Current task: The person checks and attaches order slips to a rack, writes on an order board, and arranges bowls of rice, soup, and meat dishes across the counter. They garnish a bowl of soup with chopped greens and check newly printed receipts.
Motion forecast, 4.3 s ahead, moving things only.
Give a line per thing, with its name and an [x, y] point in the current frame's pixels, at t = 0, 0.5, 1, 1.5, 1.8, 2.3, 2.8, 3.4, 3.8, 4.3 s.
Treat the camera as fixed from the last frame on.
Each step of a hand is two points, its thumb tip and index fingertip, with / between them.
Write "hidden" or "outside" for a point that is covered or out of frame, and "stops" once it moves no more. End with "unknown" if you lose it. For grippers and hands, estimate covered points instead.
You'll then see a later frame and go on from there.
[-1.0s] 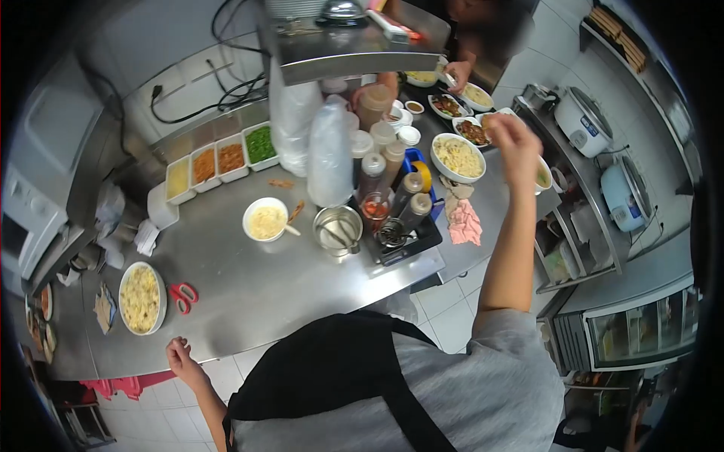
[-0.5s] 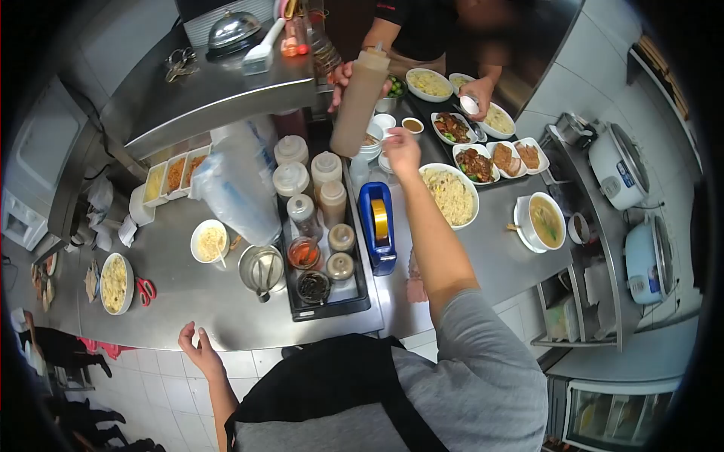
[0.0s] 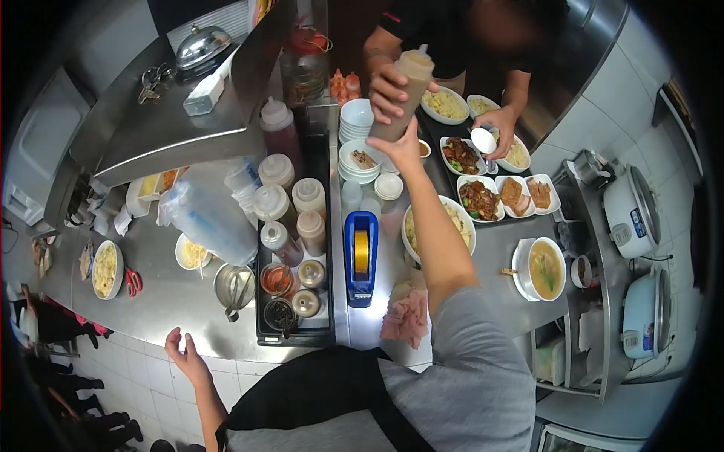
large white bowl of fried rice: [106, 269] [106, 269] [106, 270] [104, 279] [142, 309] [146, 293] stops
left hand: [186, 337]/[176, 331] [167, 312]/[160, 307] [112, 285]/[115, 285] [106, 302]/[111, 296] [137, 340]/[136, 327] [135, 330]/[131, 324] [140, 334]/[136, 331] [140, 360]/[131, 357] [150, 359]/[139, 356] [184, 373]/[173, 369]
right hand: [370, 143]/[405, 107] [372, 244]/[376, 236] [354, 334]/[355, 328] [244, 351]/[236, 346] unknown

